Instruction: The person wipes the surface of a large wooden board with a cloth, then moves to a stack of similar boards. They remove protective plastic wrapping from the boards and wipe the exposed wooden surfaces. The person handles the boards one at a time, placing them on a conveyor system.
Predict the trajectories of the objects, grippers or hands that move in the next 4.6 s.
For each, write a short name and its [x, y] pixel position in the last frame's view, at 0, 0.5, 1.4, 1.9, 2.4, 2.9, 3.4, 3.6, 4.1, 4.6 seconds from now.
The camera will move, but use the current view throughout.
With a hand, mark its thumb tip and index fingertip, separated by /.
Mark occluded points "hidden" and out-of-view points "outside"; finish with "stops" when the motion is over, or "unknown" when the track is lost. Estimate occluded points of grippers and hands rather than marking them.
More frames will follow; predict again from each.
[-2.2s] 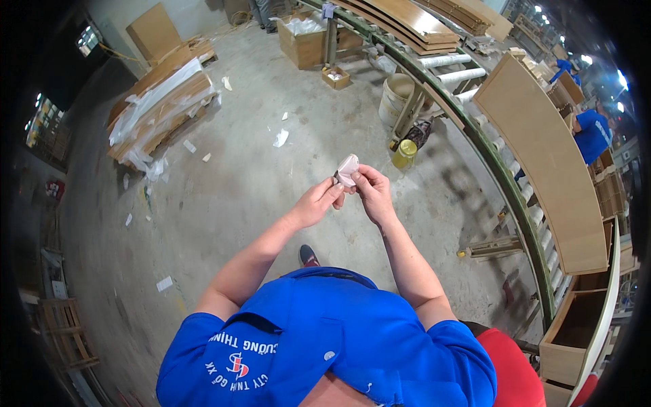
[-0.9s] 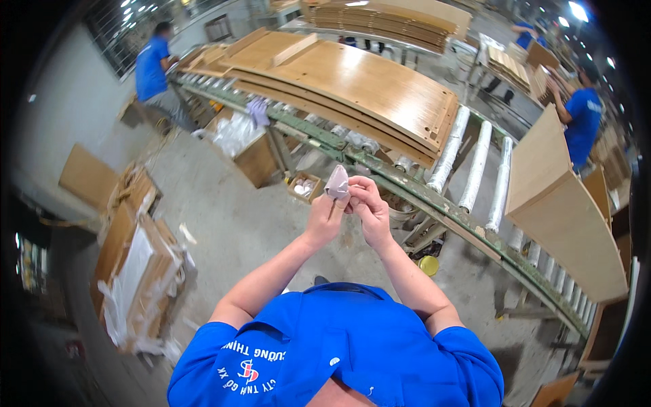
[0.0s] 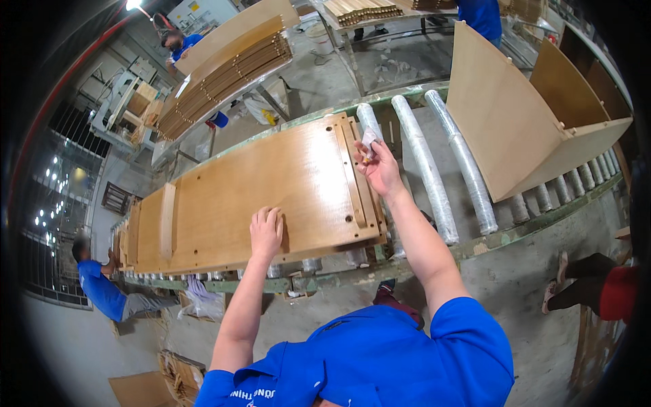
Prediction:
small pale pink cone-shaped glue bag: [368, 142] [352, 126] [359, 163] [368, 210] [385, 205] [360, 122] [349, 116] [349, 116] [355, 133] [364, 160]
right hand: [372, 144]/[368, 138] [349, 128]/[352, 122] [359, 164]/[361, 161] [370, 216]/[368, 207] [391, 201]/[382, 197] [361, 120]/[358, 117] [347, 111]/[354, 112] [347, 111]/[355, 114] [354, 129]/[360, 132] [364, 155]/[369, 157]

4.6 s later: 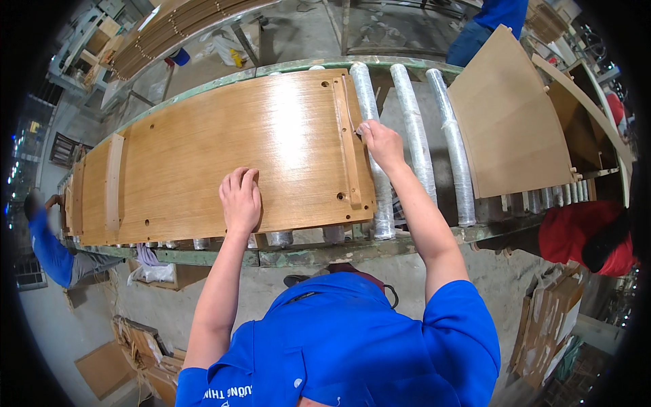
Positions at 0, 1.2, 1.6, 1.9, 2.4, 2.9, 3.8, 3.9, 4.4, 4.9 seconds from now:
small pale pink cone-shaped glue bag: [360, 130] [376, 201] [379, 206] [279, 244] [151, 186] [125, 138] [117, 201] [116, 211] [124, 163] [131, 131]
left hand: [253, 184]/[254, 172] [254, 181]/[255, 169] [251, 205]/[253, 195] [193, 279]/[192, 272] [120, 254]/[118, 249] [111, 209]/[105, 200] [116, 204]/[111, 192] stops
right hand: [363, 126]/[366, 128] [376, 201]/[376, 200] [383, 204]/[386, 194] [284, 238]/[266, 240] [150, 179]/[151, 183] [121, 136]/[128, 135] [116, 201]/[121, 203] [116, 212]/[121, 214] [119, 162]/[128, 158] [127, 130]/[136, 128]

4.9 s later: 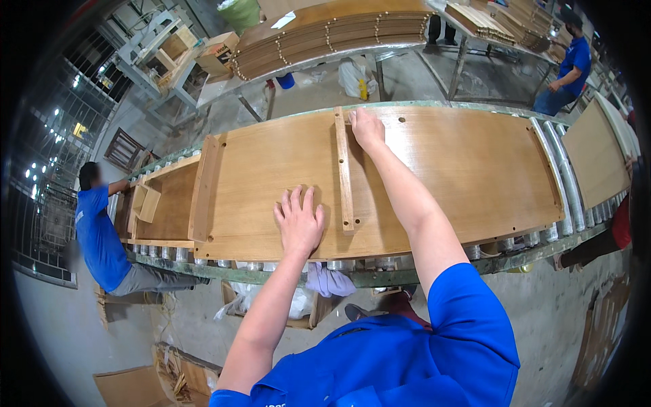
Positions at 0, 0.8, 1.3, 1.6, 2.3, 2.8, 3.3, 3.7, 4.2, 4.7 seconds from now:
small pale pink cone-shaped glue bag: [352, 117] [356, 150] [365, 211] [366, 211] [358, 169] [186, 211] [198, 215] [205, 159] [210, 136] [219, 130]
right hand: [351, 113]/[358, 116] [356, 147]/[365, 151] [365, 207]/[375, 210] [367, 212]/[374, 213] [363, 171]/[352, 163] [181, 206]/[182, 207] [193, 214]/[198, 209] [200, 162]/[208, 154] [203, 138]/[210, 132] [213, 132]/[220, 127]

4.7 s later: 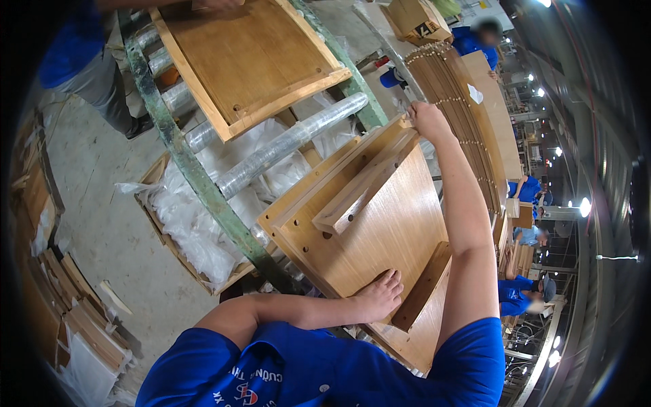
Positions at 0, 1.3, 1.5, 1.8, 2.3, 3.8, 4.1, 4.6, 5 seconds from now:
small pale pink cone-shaped glue bag: [411, 114] [362, 154] [343, 168] [310, 206] [285, 214] [368, 304] [376, 318] [379, 323] [396, 341]
left hand: [391, 304]/[396, 293] [393, 299]/[395, 289] [392, 298]/[394, 288] [393, 297]/[393, 289] [396, 301]/[397, 295] [295, 313]/[301, 309] [303, 311]/[308, 308] [326, 315]/[333, 313] [332, 313]/[343, 309]
right hand: [408, 107]/[412, 111] [363, 150]/[372, 151] [347, 163]/[354, 163] [314, 203]/[320, 199] [297, 212]/[306, 213] [375, 305]/[374, 304] [380, 319]/[382, 319] [379, 326]/[382, 325] [398, 341]/[397, 342]

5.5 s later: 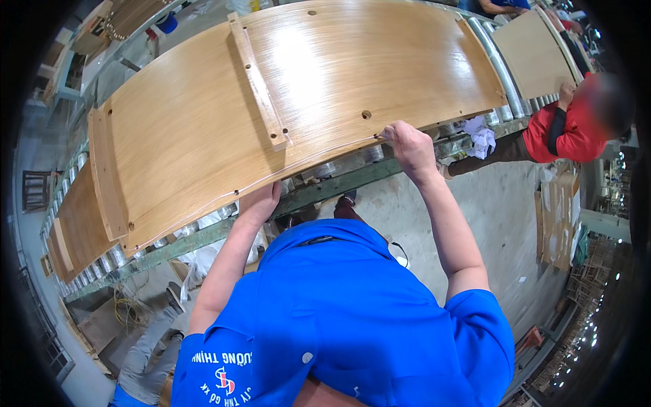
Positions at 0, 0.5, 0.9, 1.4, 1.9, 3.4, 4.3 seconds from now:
small pale pink cone-shaped glue bag: [386, 133] [421, 125] [462, 113] [467, 112] [496, 106] [464, 194] [473, 229]
left hand: [279, 180]/[276, 168] [286, 172]/[279, 160] [278, 173]/[267, 162] [271, 174]/[259, 167] [264, 172]/[252, 167] [386, 222]/[387, 212] [471, 239]/[467, 237]
right hand: [389, 129]/[392, 131] [422, 119]/[423, 123] [466, 109]/[465, 113] [470, 109]/[470, 113] [500, 102]/[499, 106] [468, 190]/[466, 188] [477, 230]/[476, 227]

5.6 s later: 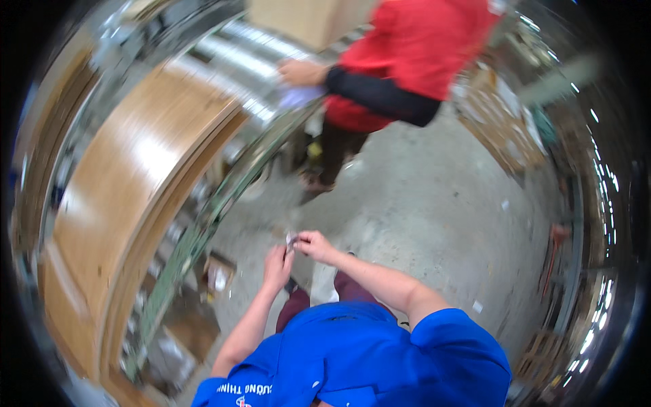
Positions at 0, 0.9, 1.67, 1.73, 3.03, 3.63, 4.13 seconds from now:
small pale pink cone-shaped glue bag: [291, 242] [494, 161] [512, 110] [510, 105] [483, 43] [490, 43] [496, 43]
left hand: [293, 252]/[290, 249] [498, 165]/[492, 168] [512, 112]/[511, 117] [510, 108]/[510, 112] [484, 45]/[484, 47] [489, 42]/[488, 44] [495, 41]/[495, 42]
right hand: [294, 245]/[292, 246] [495, 166]/[494, 163] [513, 153]/[512, 156] [513, 145]/[512, 148] [493, 51]/[491, 51] [491, 45]/[490, 45] [496, 42]/[496, 42]

